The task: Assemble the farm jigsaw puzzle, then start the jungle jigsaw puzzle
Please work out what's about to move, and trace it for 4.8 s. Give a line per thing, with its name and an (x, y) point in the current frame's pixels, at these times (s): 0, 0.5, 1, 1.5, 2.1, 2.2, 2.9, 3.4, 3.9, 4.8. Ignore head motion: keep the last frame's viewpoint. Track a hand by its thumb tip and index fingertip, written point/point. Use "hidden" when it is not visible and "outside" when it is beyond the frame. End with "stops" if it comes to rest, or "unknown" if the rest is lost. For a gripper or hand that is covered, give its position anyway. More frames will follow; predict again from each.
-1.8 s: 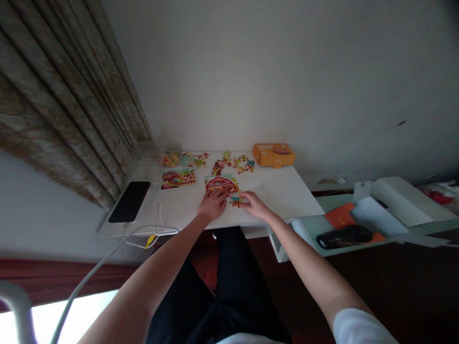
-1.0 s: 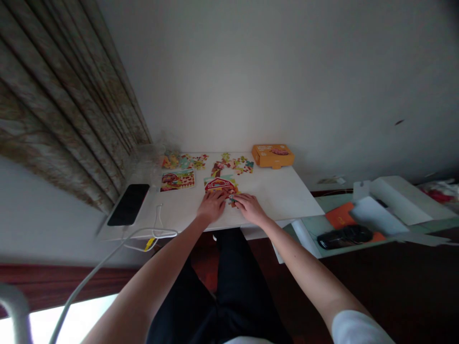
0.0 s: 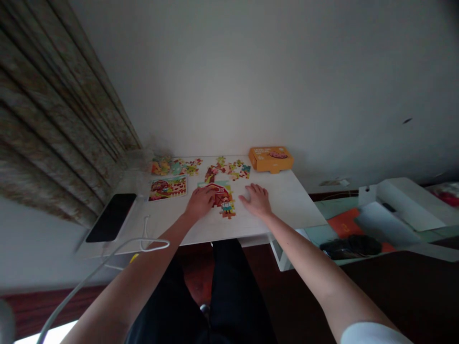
brown corner puzzle piece with pink pig: (212, 170) (212, 170) (208, 173) (200, 215) (204, 224) stops
brown corner puzzle piece with yellow-green stripe: (209, 178) (209, 178) (209, 178) (209, 178) (209, 178) (209, 178) (209, 178) (211, 177) (240, 194) (241, 193)
left hand: (212, 197)/(218, 193) (217, 175)/(210, 170) (210, 173)/(207, 170) (200, 217)/(198, 208) (204, 224)/(204, 221) (206, 227)/(204, 222) (211, 185)/(207, 179) (213, 176)/(208, 173) (235, 198)/(240, 192) (206, 227)/(208, 219)
right hand: (241, 195)/(245, 188) (240, 196)/(244, 188) (240, 196)/(244, 188) (233, 208)/(230, 195) (230, 209)/(228, 195) (230, 209)/(228, 195) (232, 204)/(232, 191) (231, 203)/(232, 191) (241, 191)/(241, 187) (243, 190)/(243, 191)

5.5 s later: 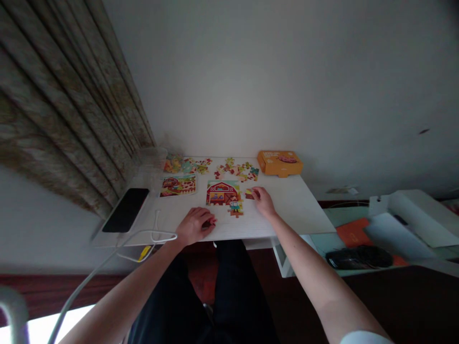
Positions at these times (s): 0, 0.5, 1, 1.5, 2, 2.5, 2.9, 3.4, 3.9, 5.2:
brown corner puzzle piece with yellow-green stripe: (250, 194) (253, 194) (240, 219) stops
left hand: (213, 224)/(214, 220) (212, 224)/(213, 221) (212, 223)/(213, 221) (216, 225)/(220, 218) (234, 230)/(238, 216) (233, 227)/(237, 215) (233, 227)/(237, 216) (233, 226)/(237, 216) (205, 227)/(209, 218) (227, 171)/(225, 167)
right hand: (253, 192)/(251, 191) (255, 191)/(252, 190) (243, 214)/(242, 214) (241, 223)/(240, 214) (240, 226)/(237, 215) (240, 225)/(237, 215) (248, 210)/(243, 207) (237, 205)/(235, 196) (232, 218)/(231, 200) (242, 197)/(243, 192)

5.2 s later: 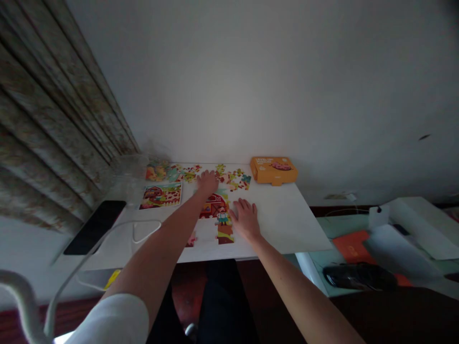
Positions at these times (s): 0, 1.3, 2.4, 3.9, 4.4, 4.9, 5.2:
left hand: (216, 180)/(215, 175) (185, 179)/(180, 173) (197, 175)/(195, 170) (200, 192)/(200, 186) stops
right hand: (231, 210)/(233, 203) (230, 210)/(233, 203) (230, 210)/(233, 203) (206, 176)/(207, 172) (224, 177)/(228, 171) (228, 179)/(231, 173) (230, 177)/(232, 173)

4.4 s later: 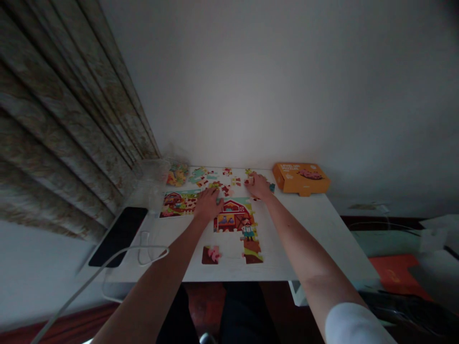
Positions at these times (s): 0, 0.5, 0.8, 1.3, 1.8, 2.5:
yellow patterned puzzle piece: hidden hidden hidden hidden (260, 188) (281, 185)
right hand: (246, 183)/(249, 176) (250, 186)/(253, 179) (252, 183)/(253, 178) (231, 186)/(229, 181) (258, 190)/(258, 185) (283, 181)/(284, 181)

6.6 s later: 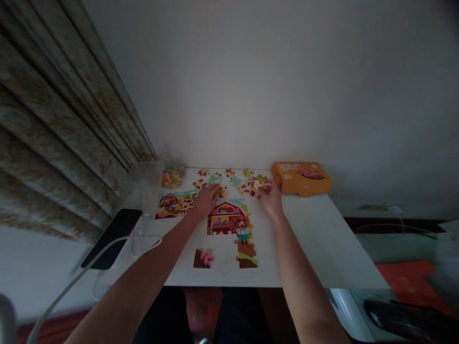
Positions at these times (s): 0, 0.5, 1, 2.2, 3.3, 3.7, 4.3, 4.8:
yellow patterned puzzle piece: (261, 186) (260, 187) (265, 186) (255, 218) (253, 223) (252, 228) (210, 248) (215, 246)
empty clear plastic bag: (146, 180) (146, 180) (146, 180) (134, 163) (128, 190) stops
left hand: (216, 194)/(222, 188) (204, 245)/(212, 234) (206, 243)/(214, 230) (136, 178)/(140, 171) (249, 232)/(254, 212) (248, 232)/(257, 219) (209, 254)/(214, 238) (216, 252)/(220, 237)
right hand: (260, 187)/(262, 182) (259, 189)/(260, 180) (267, 186)/(269, 182) (257, 218)/(260, 213) (256, 220)/(257, 216) (255, 221)/(254, 217) (237, 225)/(235, 215) (237, 225)/(236, 216)

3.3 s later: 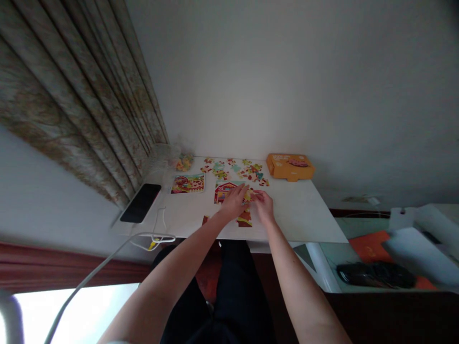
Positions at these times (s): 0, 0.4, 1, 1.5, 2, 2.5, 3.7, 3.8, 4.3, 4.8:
brown corner puzzle piece with pink pig: (207, 221) (207, 221) (207, 221) (207, 221) (207, 221) (207, 221) (219, 221) stops
yellow patterned puzzle piece: (250, 195) (248, 199) (216, 212) (219, 211) (220, 209) stops
left hand: (246, 204)/(250, 188) (245, 203)/(252, 193) (215, 218)/(219, 207) (220, 217)/(224, 207) (219, 215)/(225, 206) (215, 213)/(224, 205) (221, 224)/(221, 222) (221, 225)/(223, 220) (216, 225)/(223, 221) (222, 218)/(226, 209)
right hand: (251, 193)/(253, 192) (251, 194)/(250, 193) (236, 200)/(235, 193) (237, 199)/(236, 193) (237, 199)/(236, 193) (237, 200)/(236, 193) (237, 200)/(236, 193) (237, 199)/(236, 193) stops

